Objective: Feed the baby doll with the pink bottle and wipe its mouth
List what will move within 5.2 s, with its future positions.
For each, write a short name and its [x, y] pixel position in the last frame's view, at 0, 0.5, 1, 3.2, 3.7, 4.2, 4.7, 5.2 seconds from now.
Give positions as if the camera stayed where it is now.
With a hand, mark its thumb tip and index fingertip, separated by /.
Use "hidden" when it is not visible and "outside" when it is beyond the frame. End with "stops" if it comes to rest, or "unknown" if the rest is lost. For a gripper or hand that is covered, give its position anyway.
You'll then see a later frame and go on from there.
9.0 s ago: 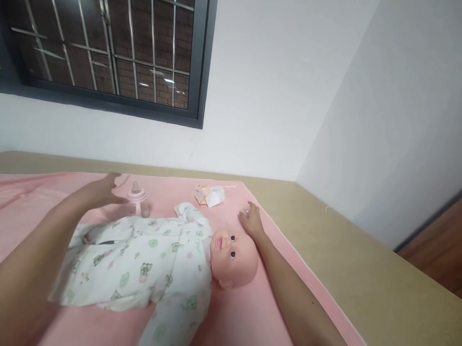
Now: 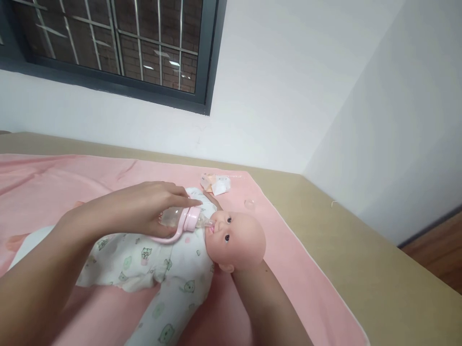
pink baby bottle: [183, 219] [182, 219] [170, 179] [147, 184] stops
baby doll in patterned pajamas: hidden hidden [154, 246] [162, 255] [173, 253] [164, 250] stops
left hand: [170, 223]/[200, 210] [170, 222]/[200, 209] [170, 192]/[181, 170] [251, 212]/[239, 225] [255, 223]/[245, 234] [248, 206]/[240, 217] [210, 180]/[206, 190] [203, 183]/[201, 192]

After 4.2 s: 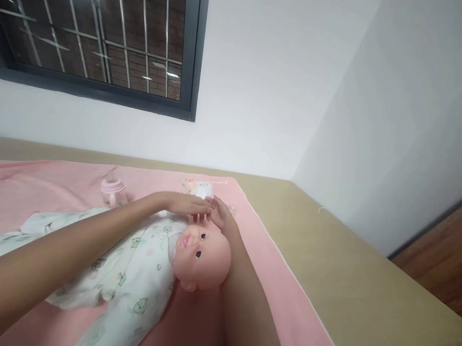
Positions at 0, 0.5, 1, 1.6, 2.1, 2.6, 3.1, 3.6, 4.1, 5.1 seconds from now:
white folded wipe: [203, 191] [203, 191] [198, 196] [172, 197] [163, 211] [175, 239] [175, 238] [176, 237] [181, 230] [185, 225]
left hand: [215, 212]/[210, 225] [173, 185]/[173, 196] [164, 188]/[166, 198] [169, 199]/[170, 178] [169, 215]/[168, 215] [178, 244]/[173, 247] [175, 241]/[178, 245] [176, 237]/[177, 243] [178, 233]/[184, 237] [185, 230]/[189, 231]

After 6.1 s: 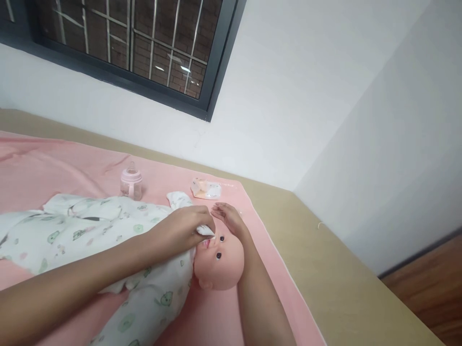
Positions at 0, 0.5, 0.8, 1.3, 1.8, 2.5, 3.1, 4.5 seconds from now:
white folded wipe: [205, 232] [199, 232] [195, 238] [195, 235] [199, 227] [202, 226] [202, 236] [196, 239]
left hand: [204, 234]/[211, 240] [204, 233]/[209, 237] [197, 242]/[202, 248] [197, 237]/[201, 241] [201, 231]/[204, 234] [202, 229]/[209, 231] [204, 239]/[209, 243] [197, 238]/[200, 248]

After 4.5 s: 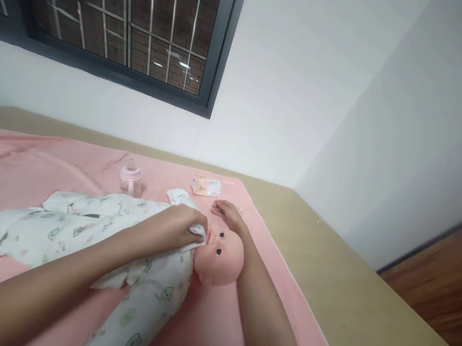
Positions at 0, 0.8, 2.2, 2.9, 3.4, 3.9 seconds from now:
white folded wipe: [196, 235] [202, 225] [205, 230] [191, 212] [187, 210] [219, 193]
left hand: [197, 235]/[200, 245] [200, 226]/[204, 232] [205, 228]/[211, 236] [200, 207]/[205, 203] [199, 204]/[201, 182] [156, 160]/[157, 158]
right hand: [217, 203]/[216, 203] [216, 202]/[216, 204] [217, 203]/[216, 204] [219, 193]/[216, 196] [200, 200]/[187, 202] [225, 191]/[222, 190]

